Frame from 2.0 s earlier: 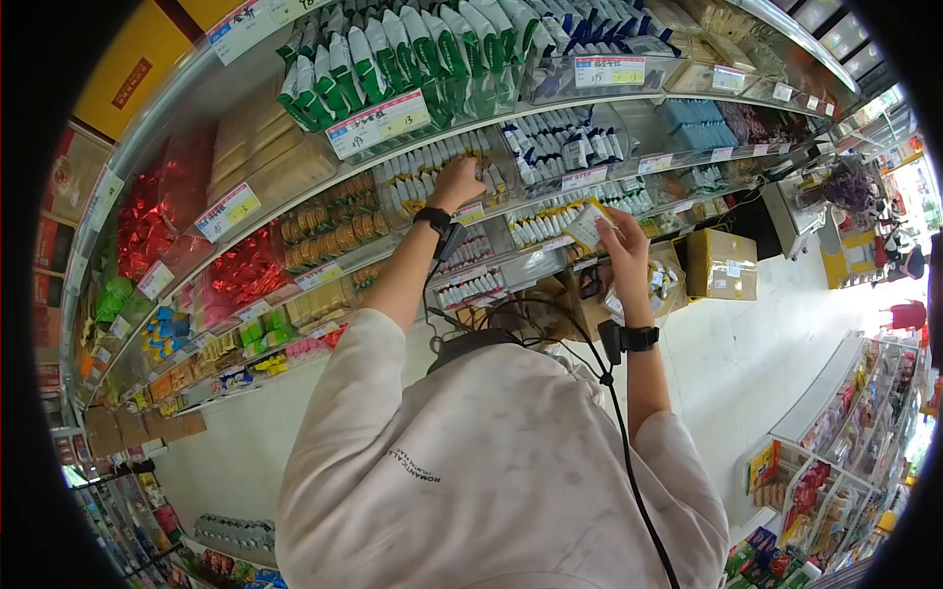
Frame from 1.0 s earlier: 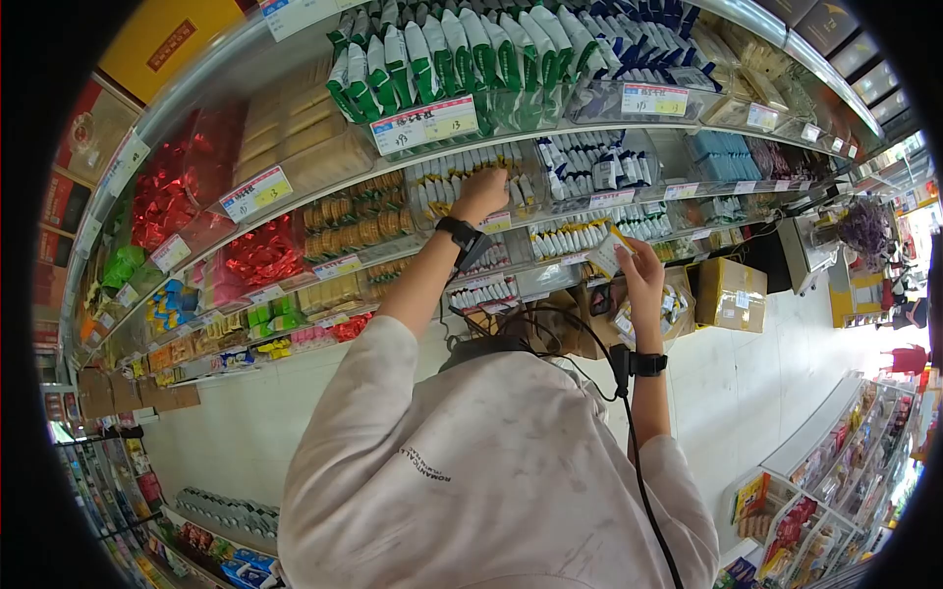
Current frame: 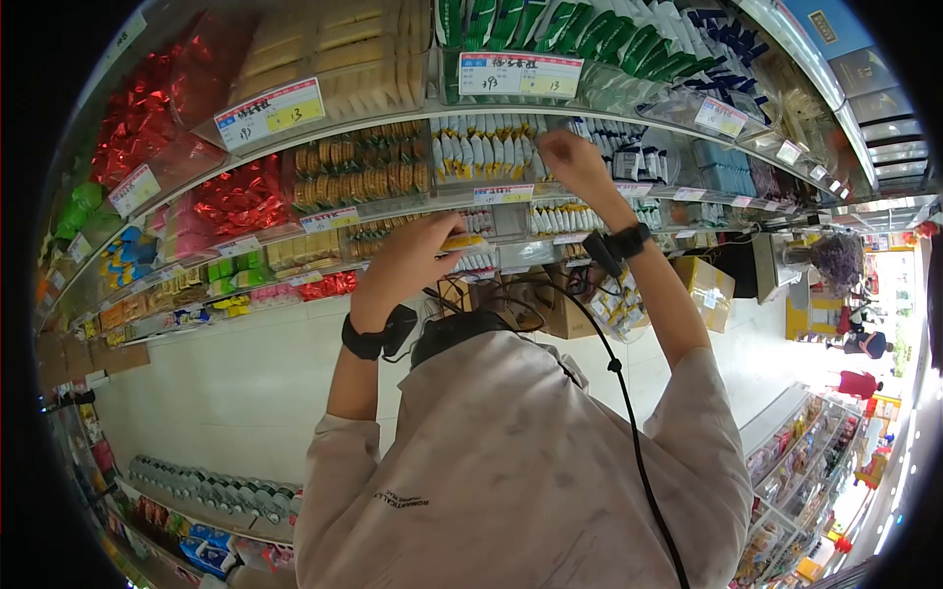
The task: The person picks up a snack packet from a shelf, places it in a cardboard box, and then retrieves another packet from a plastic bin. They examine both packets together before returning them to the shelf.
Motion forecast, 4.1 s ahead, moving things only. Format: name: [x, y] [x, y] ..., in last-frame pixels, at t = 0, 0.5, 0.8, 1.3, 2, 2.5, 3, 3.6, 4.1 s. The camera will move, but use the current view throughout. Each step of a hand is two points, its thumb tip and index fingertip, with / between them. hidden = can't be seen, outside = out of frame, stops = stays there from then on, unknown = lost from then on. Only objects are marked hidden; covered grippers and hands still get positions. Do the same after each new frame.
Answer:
white and yellow snack packet: [463, 243] [419, 238] [416, 240] [412, 245] [467, 227] [578, 222] [624, 235] [614, 202] [561, 157]
left hand: [461, 253]/[458, 232] [421, 249]/[416, 229] [417, 250]/[415, 230] [414, 255]/[412, 235] [474, 239]/[466, 219] [542, 176]/[536, 170] [555, 178]/[545, 140] [555, 168]/[542, 133] [544, 169]/[521, 137]
right hand: [545, 153]/[545, 143] [527, 166]/[536, 138] [527, 169]/[539, 143] [531, 171]/[538, 155] [514, 239]/[507, 215] [597, 237]/[596, 219] [638, 253]/[638, 237] [621, 221]/[628, 204] [560, 170]/[571, 153]

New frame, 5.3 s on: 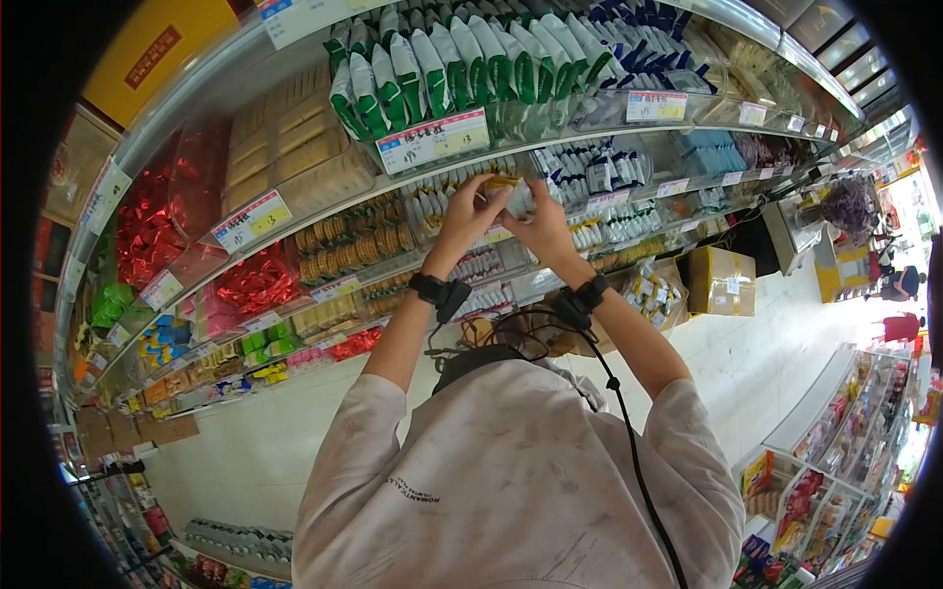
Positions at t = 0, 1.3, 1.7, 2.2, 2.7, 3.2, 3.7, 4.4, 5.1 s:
white and yellow snack packet: [513, 196] [506, 175] hidden hidden hidden hidden hidden hidden hidden
left hand: [509, 192]/[498, 180] [496, 198]/[496, 194] [493, 206]/[494, 198] [487, 205]/[495, 198] [496, 205]/[489, 185] [498, 203]/[497, 183] [499, 206]/[507, 197] [497, 210]/[515, 187] [496, 215]/[501, 198]
right hand: [502, 217]/[524, 183] [504, 190]/[511, 152] [502, 187]/[500, 159] [501, 183]/[499, 164] [510, 194]/[505, 181] [508, 200]/[513, 193] [524, 203]/[524, 193] [518, 219]/[523, 208] [508, 218]/[504, 212]

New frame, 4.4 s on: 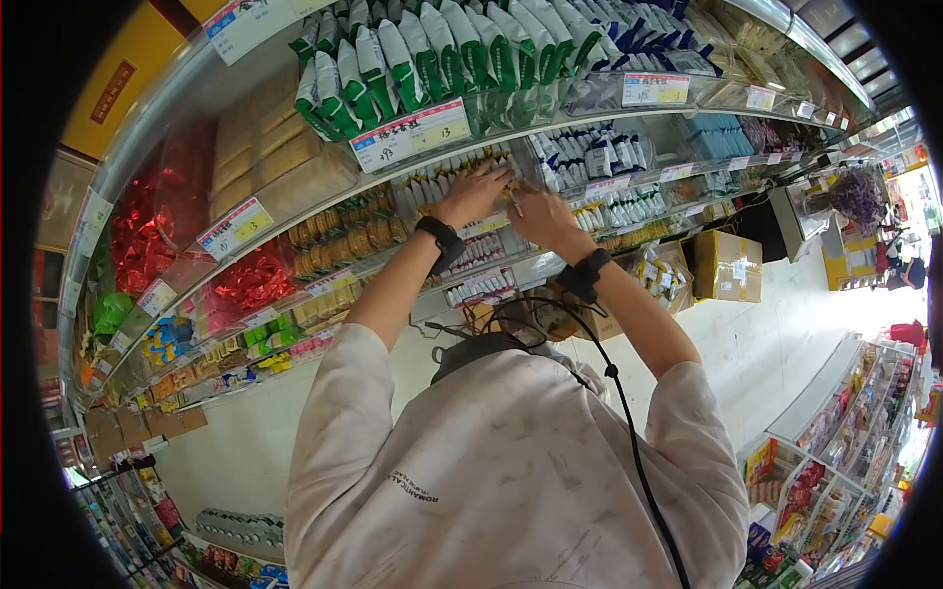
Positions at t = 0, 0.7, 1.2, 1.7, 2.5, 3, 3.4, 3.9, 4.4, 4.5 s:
left hand: [492, 198]/[510, 173] [490, 203]/[495, 185] [500, 217]/[495, 206] [495, 206]/[492, 182] [491, 196]/[485, 176] [490, 201]/[485, 180] [485, 202]/[484, 188] [457, 245]/[448, 230] [418, 270]/[421, 249] [410, 270]/[416, 250]
right hand: [512, 207]/[518, 195] [503, 206]/[500, 199] [504, 204]/[505, 198] [505, 190]/[508, 184] [504, 193]/[514, 196] [501, 201]/[512, 205] [501, 200]/[511, 197] [502, 194]/[493, 186] [476, 198]/[470, 194] [469, 200]/[465, 197]

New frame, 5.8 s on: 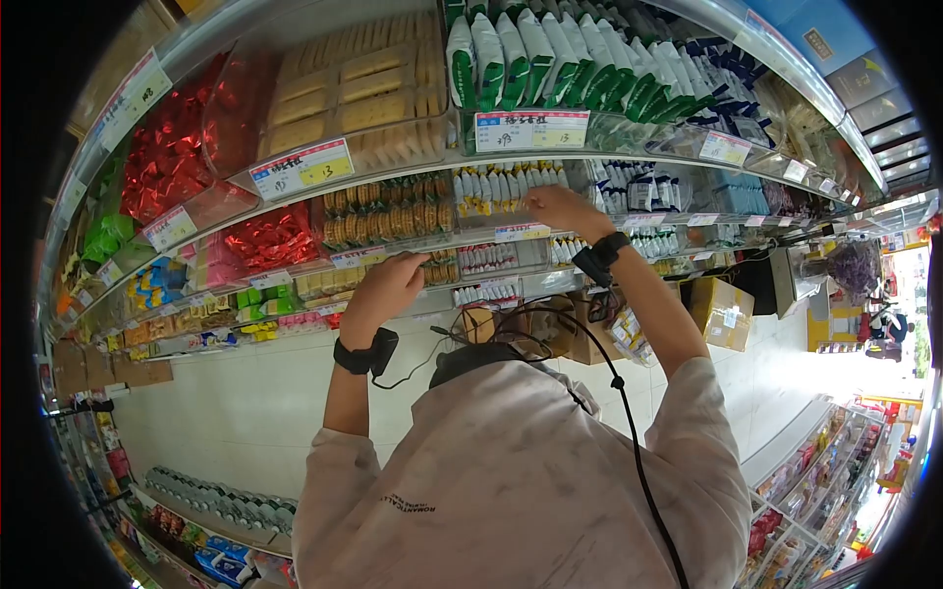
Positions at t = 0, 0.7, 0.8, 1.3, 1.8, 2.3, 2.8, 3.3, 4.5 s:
stack of white and yellow snack packets: hidden hidden hidden hidden hidden hidden hidden [663, 327] [593, 313]
left hand: [420, 274]/[426, 258] [436, 276]/[441, 261] [436, 279]/[441, 263] [488, 260]/[495, 239] [542, 242]/[544, 214] [584, 279]/[587, 275] [583, 308]/[586, 306] [581, 321]/[583, 320] [597, 312]/[595, 304]
right hand: [531, 208]/[530, 208] [529, 209]/[541, 208] [522, 209]/[529, 210] [588, 228]/[578, 220] [698, 303]/[687, 301] [661, 330]/[654, 330] [659, 316]/[652, 317] [663, 331]/[661, 333] [645, 323]/[653, 312]

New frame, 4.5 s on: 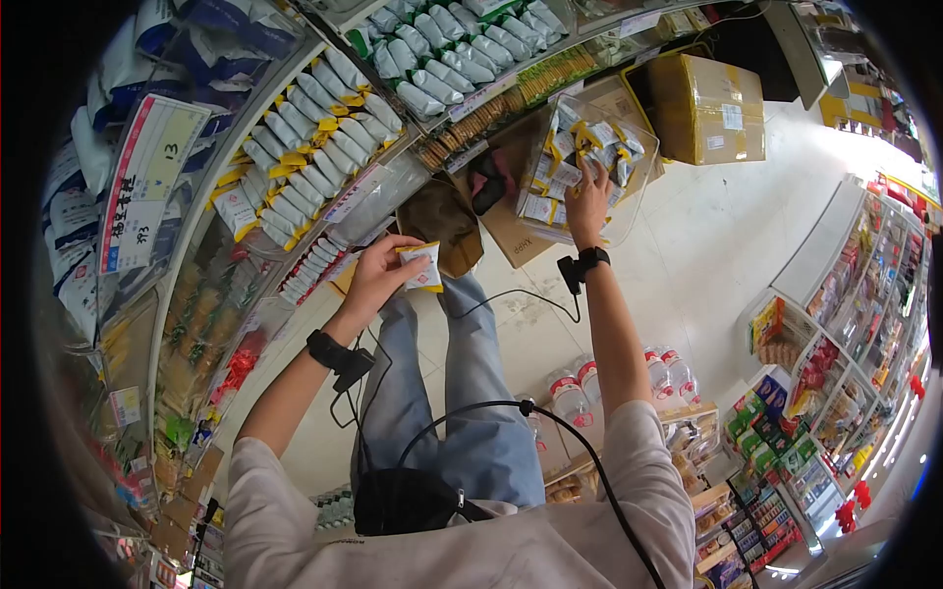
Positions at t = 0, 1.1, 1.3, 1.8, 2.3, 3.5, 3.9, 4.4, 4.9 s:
stack of white and yellow snack packets: [420, 267] [441, 256] [433, 263] [431, 263] [427, 262] [427, 272] [421, 264] [407, 254] [405, 264]
white and yellow snack packet: hidden hidden hidden [557, 211] [527, 216] hidden hidden hidden hidden
white and yellow snack packet: hidden hidden hidden hidden hidden [600, 208] [573, 205] [438, 244] [416, 261]
left hand: [424, 265]/[423, 239] [439, 247]/[443, 234] [434, 256]/[436, 242] [431, 258]/[439, 249] [415, 248]/[428, 248] [439, 282]/[438, 258] [432, 276]/[433, 260] [415, 255]/[417, 242] [391, 253]/[401, 247]
right hand: [572, 187]/[580, 161] [473, 237]/[472, 224] [552, 201]/[549, 194] [541, 205]/[548, 209] [539, 220]/[538, 218] [590, 221]/[591, 212] [557, 215]/[559, 205] [435, 257]/[445, 241] [440, 281]/[428, 271]

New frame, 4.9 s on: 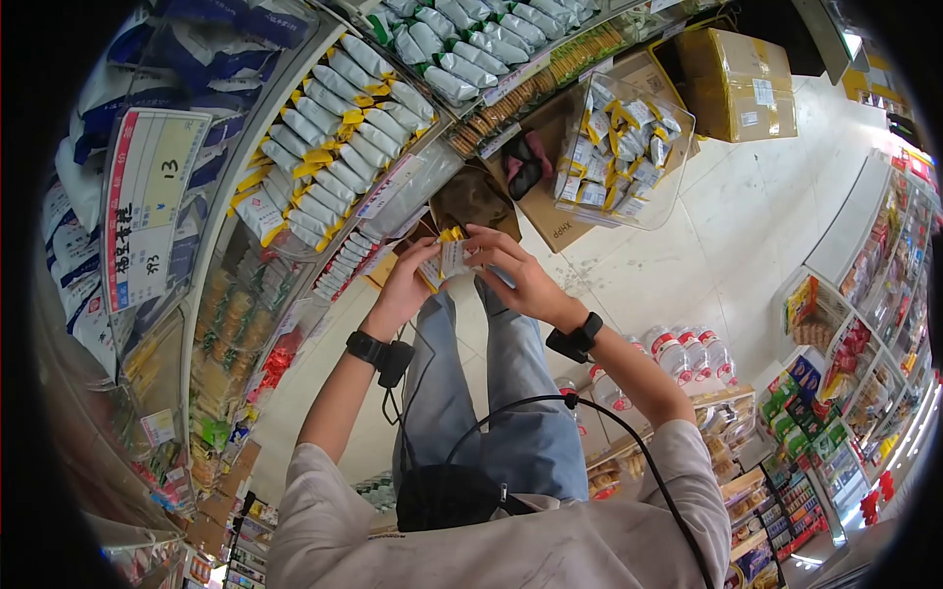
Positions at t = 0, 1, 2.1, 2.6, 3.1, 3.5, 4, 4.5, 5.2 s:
stack of white and yellow snack packets: [445, 258] [454, 264] [436, 360] outside [155, 585] [135, 560] [121, 529] [114, 527] [105, 488]
white and yellow snack packet: hidden hidden [642, 209] [387, 580] outside [137, 564] [118, 528] hidden [102, 487]
left hand: [430, 246]/[440, 239] [443, 247]/[450, 249] [458, 389]/[447, 343] outside/[239, 571] unknown
right hand: [484, 274]/[472, 264] [607, 178]/[624, 160] [648, 229]/[638, 203] outside/[313, 545] outside unknown

